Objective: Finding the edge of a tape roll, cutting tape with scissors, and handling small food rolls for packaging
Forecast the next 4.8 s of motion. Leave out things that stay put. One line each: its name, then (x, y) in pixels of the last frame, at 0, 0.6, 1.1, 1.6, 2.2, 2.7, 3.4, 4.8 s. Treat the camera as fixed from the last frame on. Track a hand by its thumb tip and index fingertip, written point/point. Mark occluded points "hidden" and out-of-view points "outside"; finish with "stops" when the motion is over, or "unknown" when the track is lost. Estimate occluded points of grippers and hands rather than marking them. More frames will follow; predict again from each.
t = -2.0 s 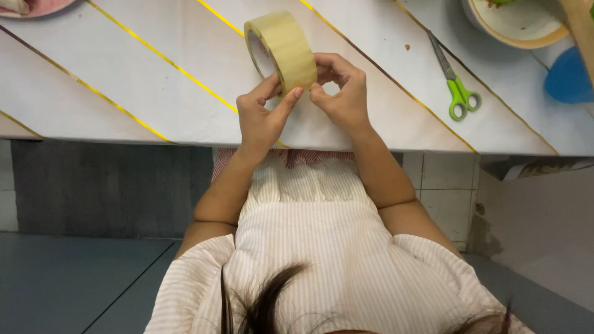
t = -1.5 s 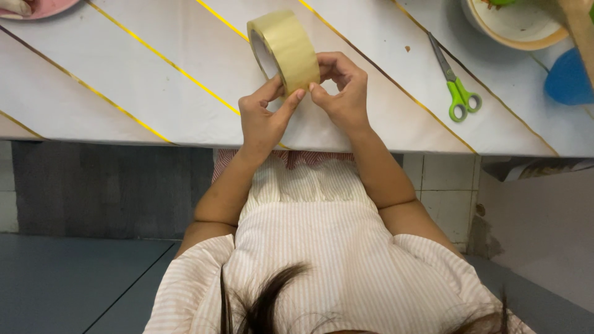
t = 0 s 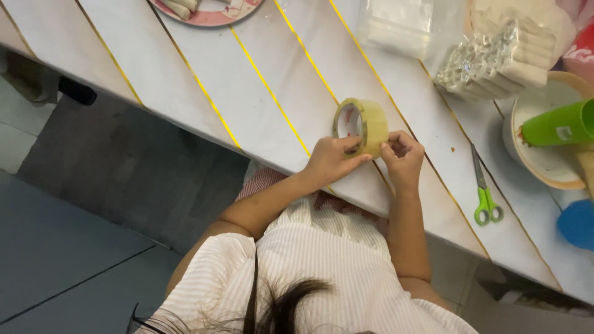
roll of clear yellowish packing tape: (361, 127) (358, 126) (361, 126) (401, 132) (402, 131) (397, 125) (391, 123) (387, 123)
left hand: (368, 157)/(363, 144) (367, 155)/(363, 140) (370, 150)/(363, 134) (396, 145)/(396, 128) (391, 157)/(394, 135) (397, 166)/(401, 137) (393, 165)/(394, 137) (389, 163)/(391, 136)
right hand: (382, 145)/(382, 142) (372, 148)/(376, 140) (374, 143)/(377, 136) (387, 161)/(404, 144) (405, 154)/(425, 141) (410, 154)/(420, 142) (410, 152)/(416, 145) (402, 153)/(409, 135)

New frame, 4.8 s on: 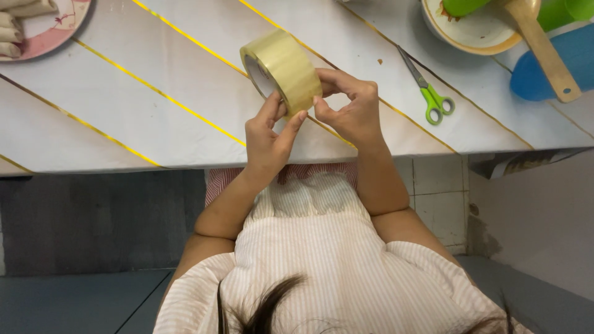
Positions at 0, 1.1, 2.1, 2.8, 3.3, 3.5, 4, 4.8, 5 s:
roll of clear yellowish packing tape: (281, 71) (279, 78) (279, 86) (277, 91) (278, 93) (276, 93) (278, 90) (262, 80) (262, 80)
left hand: (305, 113)/(292, 84) (306, 116)/(295, 91) (304, 127)/(295, 115) (304, 126)/(295, 120) (306, 128)/(299, 120) (302, 128)/(294, 121) (305, 125)/(296, 120) (291, 111)/(276, 118) (294, 112)/(284, 103)
right hand: (312, 96)/(308, 73) (313, 102)/(307, 82) (324, 93)/(316, 96) (312, 107)/(313, 103) (312, 108)/(316, 106) (311, 106)/(316, 106) (311, 110)/(312, 100) (318, 89)/(319, 81) (304, 96)/(307, 87)

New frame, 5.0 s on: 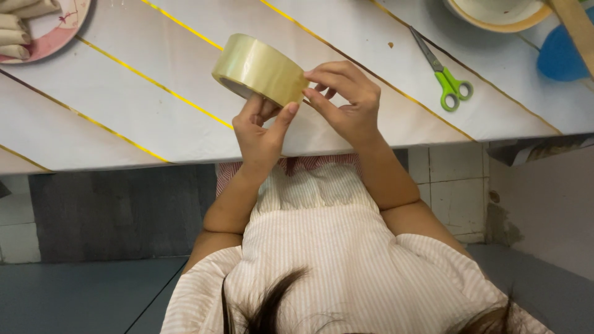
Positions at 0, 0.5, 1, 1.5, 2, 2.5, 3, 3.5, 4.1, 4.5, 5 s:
left hand: (294, 104)/(284, 94) (298, 105)/(287, 98) (299, 110)/(288, 103) (300, 108)/(288, 112) (298, 107)/(289, 100) (296, 99)/(286, 91) (294, 90)/(282, 89) (292, 79)/(293, 67) (272, 78)/(277, 55) (273, 89)/(265, 47) (291, 97)/(262, 50)
right hand: (304, 87)/(306, 76) (302, 84)/(299, 77) (304, 90)/(302, 82) (314, 86)/(310, 89) (309, 91)/(304, 83) (307, 87)/(308, 75) (299, 82)/(298, 70) (300, 80)/(296, 69) (286, 87)/(286, 72) (301, 70)/(302, 60) (300, 68)/(299, 70)

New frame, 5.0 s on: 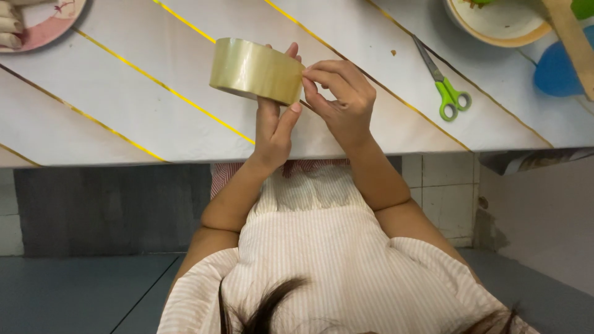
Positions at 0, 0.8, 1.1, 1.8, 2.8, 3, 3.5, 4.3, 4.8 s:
roll of clear yellowish packing tape: (256, 71) (258, 75) (255, 79) (263, 82) (268, 93) (268, 93) (265, 100) stops
left hand: (296, 102)/(268, 52) (295, 100)/(264, 56) (297, 102)/(271, 59) (304, 103)/(291, 65) (309, 109)/(275, 66) (313, 108)/(283, 66) (313, 111)/(299, 74) (316, 109)/(312, 79) (314, 110)/(293, 70)
right hand: (307, 72)/(306, 74) (321, 79)/(309, 81) (302, 76)/(302, 75) (316, 74)/(312, 81) (316, 74)/(317, 80) (321, 75)/(319, 79) (332, 80)/(319, 71) (322, 76)/(320, 78) (313, 77)/(310, 73)

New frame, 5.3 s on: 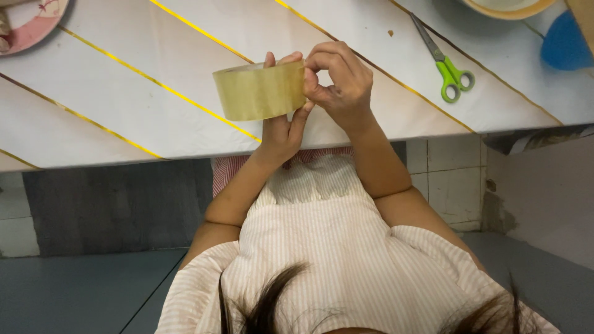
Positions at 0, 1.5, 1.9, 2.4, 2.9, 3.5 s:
roll of clear yellowish packing tape: (260, 90) (261, 95) (265, 92) (244, 86) (196, 71) (187, 76)
pile of bagged spring rolls: hidden hidden (392, 12) (405, 28) (400, 16) outside
left hand: (309, 98)/(269, 58) (311, 104)/(287, 67) (314, 101)/(293, 66) (283, 87)/(251, 57) (236, 67)/(194, 38) (226, 69)/(183, 42)
right hand: (310, 62)/(313, 66) (310, 63)/(310, 71) (360, 37)/outside (383, 44)/(439, 3) (390, 57)/outside (305, 70)/outside

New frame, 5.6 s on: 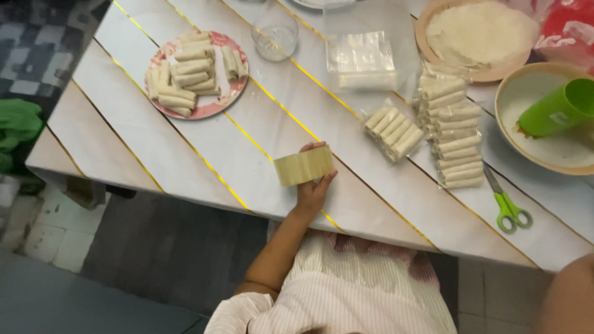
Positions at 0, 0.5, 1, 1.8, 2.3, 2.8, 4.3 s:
pile of bagged spring rolls: (450, 128) (450, 128) (450, 128) (461, 130) (461, 124) (457, 118) (457, 118)
clear packet of spring rolls: (393, 131) (393, 131) (393, 131) (393, 131) (393, 131) (393, 125) (418, 110)

